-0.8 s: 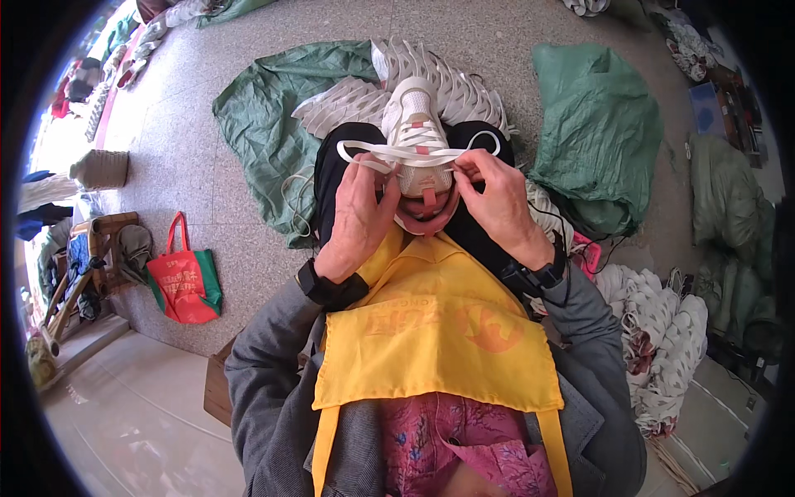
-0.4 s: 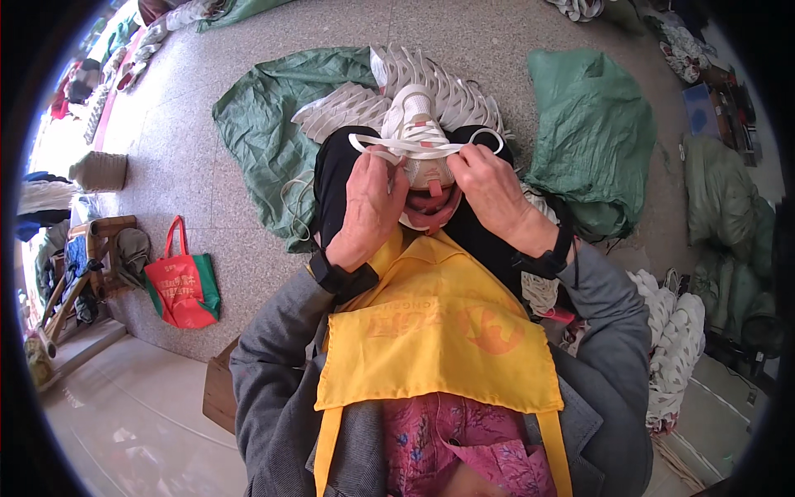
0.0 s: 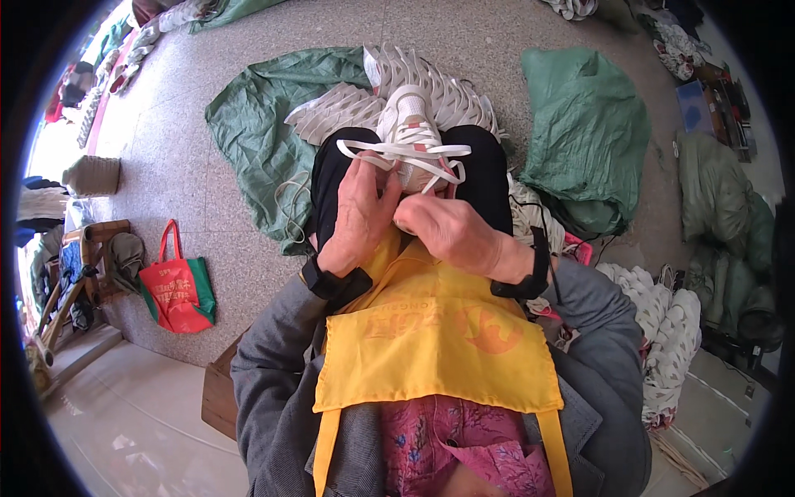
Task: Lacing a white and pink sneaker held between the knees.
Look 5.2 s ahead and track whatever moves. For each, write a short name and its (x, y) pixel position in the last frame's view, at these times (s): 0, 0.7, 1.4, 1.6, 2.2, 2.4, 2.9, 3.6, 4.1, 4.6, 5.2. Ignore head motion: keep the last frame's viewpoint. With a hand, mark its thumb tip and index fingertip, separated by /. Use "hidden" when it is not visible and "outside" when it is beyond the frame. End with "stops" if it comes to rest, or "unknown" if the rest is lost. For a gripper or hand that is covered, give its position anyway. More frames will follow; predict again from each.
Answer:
left hand: (396, 172)/(389, 166) (394, 173)/(385, 167) (391, 154)/(383, 164) (380, 156)/(377, 161) (380, 148)/(371, 167) (376, 143)/(367, 162) (371, 149)/(364, 166) (435, 218)/(446, 206) (425, 179)/(424, 176) (405, 177)/(405, 170) (398, 204)/(393, 200)
right hand: (409, 230)/(413, 221) (440, 193)/(445, 192) (470, 170)/(470, 159) (464, 183)/(467, 173) (467, 164)/(467, 150) (470, 145)/(472, 135) (460, 148)/(456, 144) (461, 150)/(459, 152) (466, 144)/(466, 149) (463, 148)/(468, 155) (460, 155)/(465, 154)

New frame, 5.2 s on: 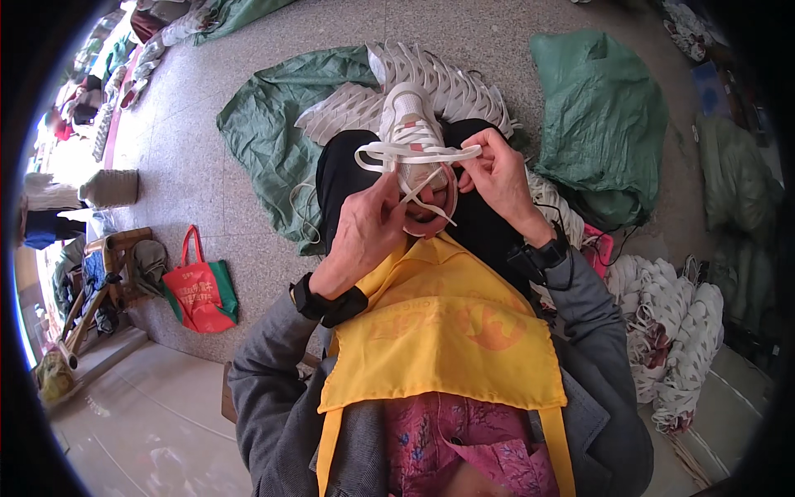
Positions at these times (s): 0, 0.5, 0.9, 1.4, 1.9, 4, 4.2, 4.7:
white and pink laced sneaker upper: (415, 155) (413, 152) (395, 155) (375, 152) (408, 152) (343, 77) (323, 64) (286, 97)
left hand: (400, 205)/(393, 201) (428, 244)/(430, 217) (391, 224)/(381, 196) (377, 216)/(361, 187) (416, 214)/(428, 189) (345, 136)/(325, 85) (350, 138)/(347, 88) (315, 112)/(301, 94)
right hand: (461, 151)/(468, 149) (450, 166)/(467, 163) (458, 161)/(463, 144) (445, 194)/(439, 175) (459, 175)/(460, 160) (396, 128)/(379, 86) (387, 119)/(365, 92) (422, 92)/(407, 79)

